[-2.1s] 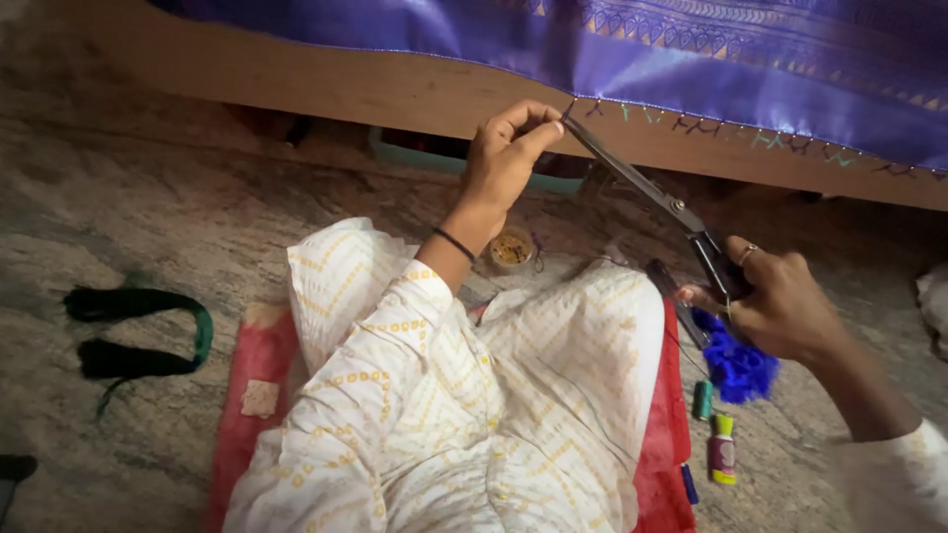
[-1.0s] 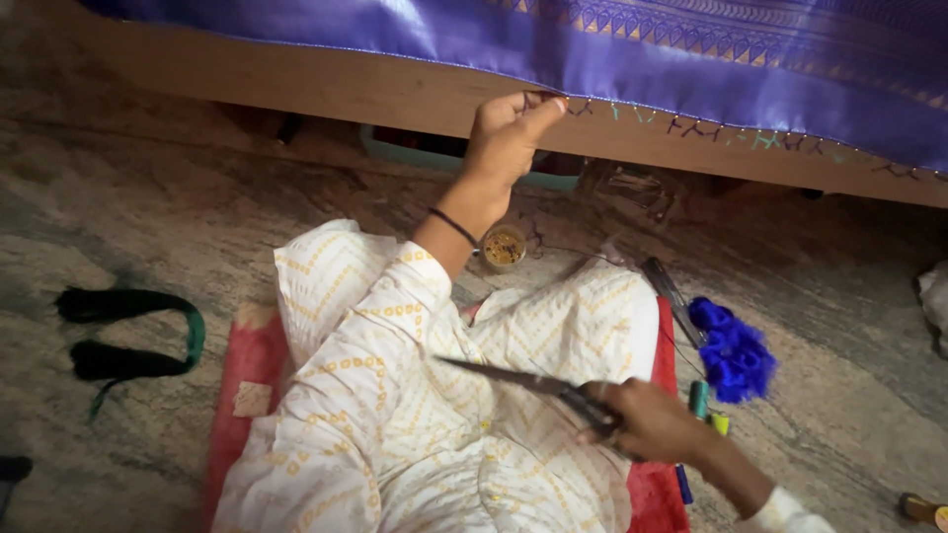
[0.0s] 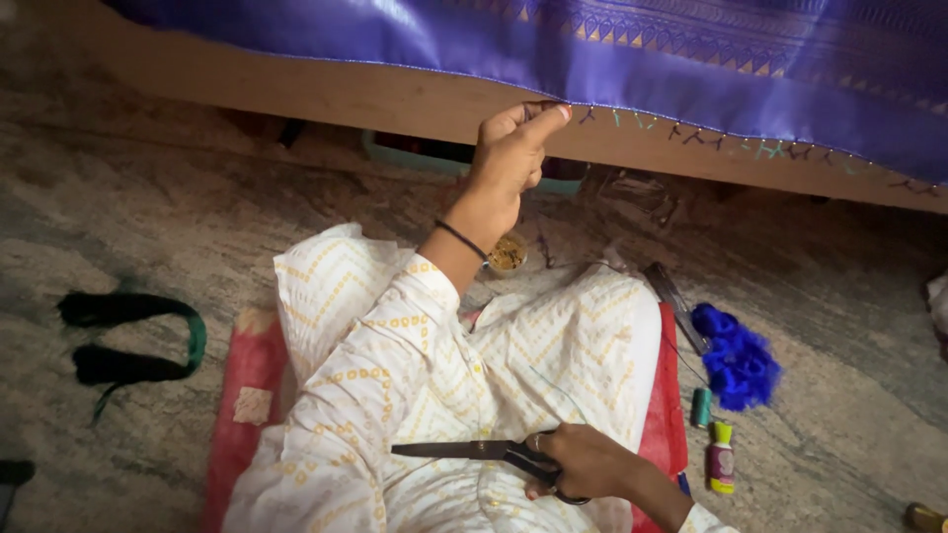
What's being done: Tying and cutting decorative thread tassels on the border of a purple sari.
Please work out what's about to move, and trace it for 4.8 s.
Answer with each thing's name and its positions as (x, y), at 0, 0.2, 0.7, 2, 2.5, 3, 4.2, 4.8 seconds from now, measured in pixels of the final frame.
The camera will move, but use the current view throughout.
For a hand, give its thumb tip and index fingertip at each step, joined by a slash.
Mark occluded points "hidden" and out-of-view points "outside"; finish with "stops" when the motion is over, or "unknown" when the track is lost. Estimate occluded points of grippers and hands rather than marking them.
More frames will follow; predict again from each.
purple silk sari: (665, 55) (672, 46) (667, 38) (688, 42) (683, 41) (678, 43) stops
left hand: (564, 110)/(553, 123) (581, 116)/(576, 123) (603, 119)/(596, 115) (611, 128)/(599, 143) (610, 128)/(599, 149) (631, 127)/(627, 142) (652, 131)/(645, 135) (644, 135)/(639, 145)
right hand: (527, 496)/(539, 463) (530, 499)/(542, 467) (532, 492)/(534, 459) (538, 484)/(538, 454) stops

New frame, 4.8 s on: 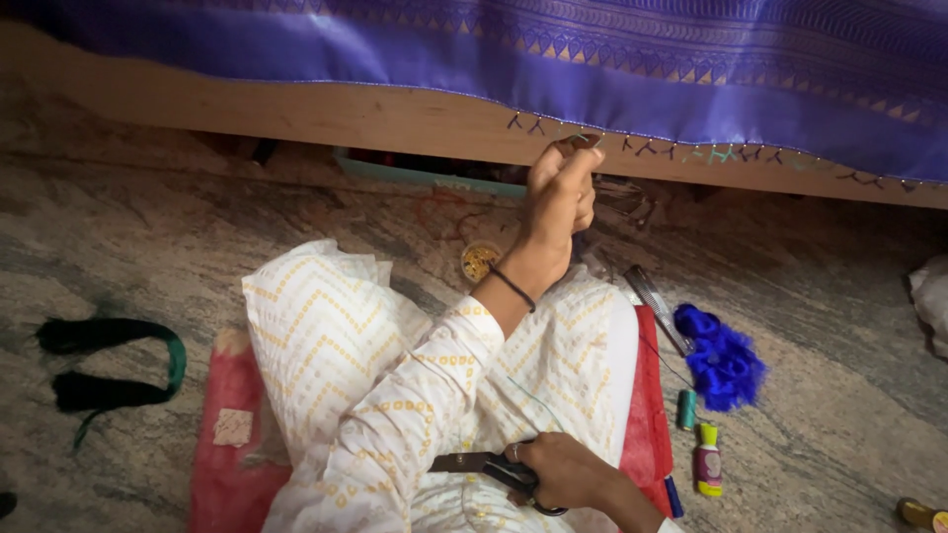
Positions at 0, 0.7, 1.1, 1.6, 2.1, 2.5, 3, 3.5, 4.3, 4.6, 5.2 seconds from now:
left hand: (596, 151)/(592, 161) (594, 144)/(590, 155) (619, 144)/(620, 152) (615, 154)/(612, 157) (611, 164)/(611, 164) (593, 145)/(592, 148) (594, 144)/(594, 153) (596, 141)/(577, 169) (632, 144)/(620, 162) (638, 147)/(622, 167) (658, 153)/(657, 150)

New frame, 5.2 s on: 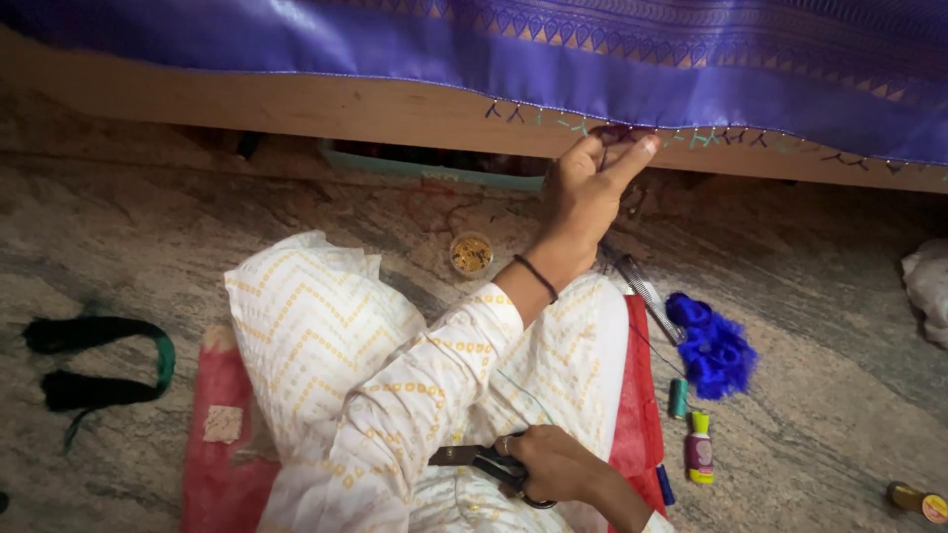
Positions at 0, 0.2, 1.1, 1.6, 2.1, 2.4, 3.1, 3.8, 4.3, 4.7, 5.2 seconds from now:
purple silk sari: (607, 52) (611, 75) stops
long purple thread strand: hidden hidden (618, 291) (542, 300) (396, 290) (467, 304) (510, 276) (491, 269) (487, 268) (489, 267) (490, 260)
left hand: (650, 141)/(649, 138) (641, 165)/(640, 164) (661, 183)/(668, 189) (434, 179)/(431, 177) (175, 230)/(170, 222) (485, 233)/(491, 226) (393, 235)/(392, 237) (447, 217)/(443, 198) (452, 224)/(438, 199) (460, 235)/(454, 220) (448, 210)/(436, 210)
right hand: (508, 488)/(501, 461) (511, 488)/(502, 462) (595, 357)/(604, 327) (624, 357)/(611, 355) (649, 334)/(644, 335) (576, 307)/(568, 303) (699, 343)/(707, 338) (719, 306)/(718, 305) (623, 293)/(621, 288) (622, 294)/(621, 287) (590, 305)/(589, 300)

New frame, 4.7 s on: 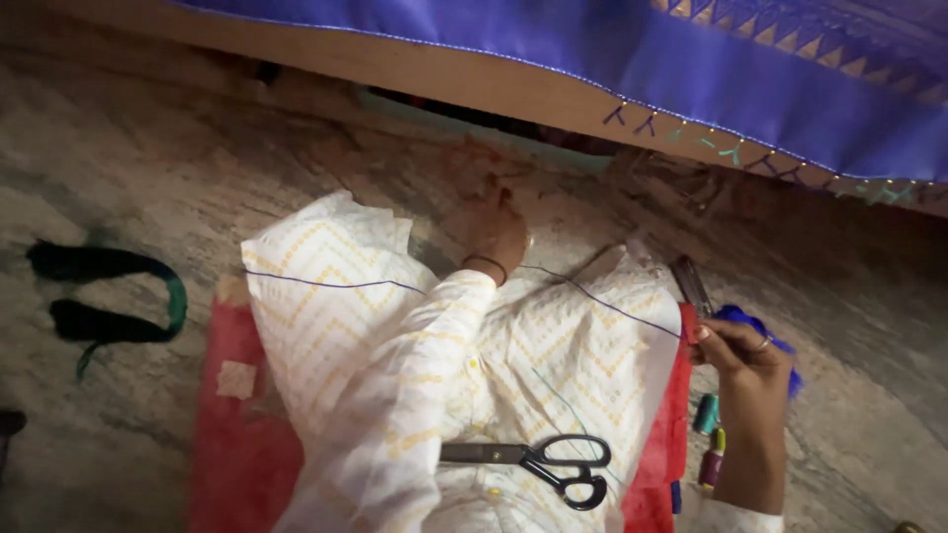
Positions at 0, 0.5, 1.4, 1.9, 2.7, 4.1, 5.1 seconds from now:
purple silk sari: (718, 56) (718, 56) (718, 56) (718, 56) (718, 56) outside (647, 2)
long purple thread strand: (551, 274) (557, 270) (550, 304) (544, 316) (531, 314) (338, 310) (343, 307)
sewing needle: hidden hidden (632, 244) (621, 253) (606, 240) hidden hidden
left hand: (515, 226)/(510, 207) (503, 193)/(488, 190) (608, 221)/(631, 218) (594, 239)/(628, 237) (589, 230)/(608, 228) (576, 130)/(574, 150) (583, 124)/(582, 148)
right hand: (702, 330)/(701, 321) (667, 339)/(665, 332) (639, 257)/(649, 252) (636, 278)/(642, 278) (604, 254)/(617, 241) (595, 154)/(600, 136) (604, 152)/(612, 138)

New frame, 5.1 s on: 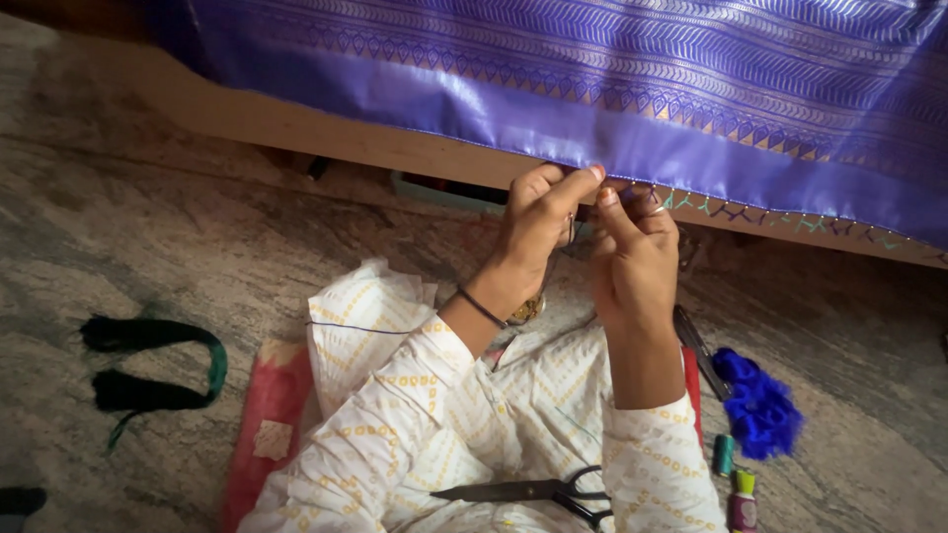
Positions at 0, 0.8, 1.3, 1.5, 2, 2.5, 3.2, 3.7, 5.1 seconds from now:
purple silk sari: (637, 83) (637, 89) (641, 92) (646, 90) (657, 89) (657, 89) (694, 117) (693, 120) (731, 141)
long purple thread strand: (393, 332) (386, 330) (378, 330) (683, 172) (588, 168) (574, 180) (627, 188) (616, 187) (649, 187)
left hand: (593, 171)/(592, 191) (599, 172)/(598, 191) (599, 173)/(602, 183) (604, 177)/(605, 184) (588, 197)/(596, 201) (545, 217)/(559, 217) (601, 168)/(608, 165) (598, 182)/(606, 182) (611, 265)/(607, 265)
right hand: (610, 193)/(616, 182) (614, 191)/(619, 187) (624, 179)/(645, 168) (814, 182)/(822, 187) (858, 396)/(858, 391) (638, 202)/(639, 205) (846, 497)/(851, 506) (793, 524)/outside (685, 219)/(671, 218)

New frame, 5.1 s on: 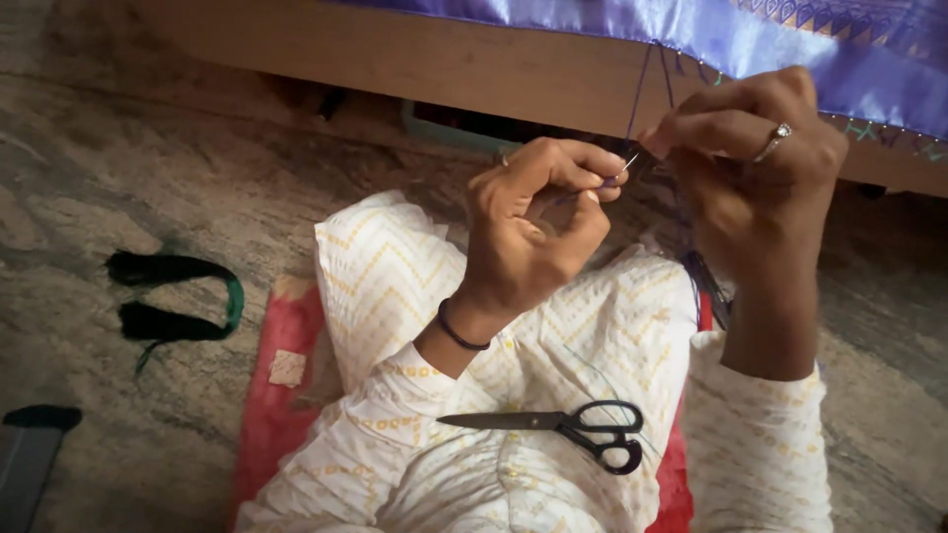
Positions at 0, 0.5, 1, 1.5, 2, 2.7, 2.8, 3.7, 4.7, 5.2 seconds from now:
purple silk sari: (741, 30) (741, 30) (741, 30) (741, 30) (741, 30) (741, 30) outside outside outside outside
long purple thread strand: (637, 107) (623, 103) (608, 125) (600, 132) (609, 135) (537, 195) (546, 202) (603, 108) (643, 111) (652, 95)
sewing needle: (631, 161) (614, 165) hidden hidden hidden hidden hidden (617, 116) (651, 95) (667, 77)
left hand: (595, 192)/(589, 190) (580, 190)/(576, 189) (505, 146)/(511, 147) (513, 150)/(517, 152) (481, 132)/(484, 129) (526, 159)/(536, 159) (558, 132)/(566, 134) (584, 108)/(578, 120) (642, 83)/(636, 92) (648, 86)/(646, 93)
right hand: (679, 146)/(662, 142) (636, 157)/(624, 163) (715, 372)/(709, 356) (702, 307)/(702, 295) (775, 370)/(772, 375) (562, 265)/(544, 248) (537, 300)/(515, 285) (618, 131)/(627, 125) (661, 101)/(663, 101) (656, 87)/(695, 59)

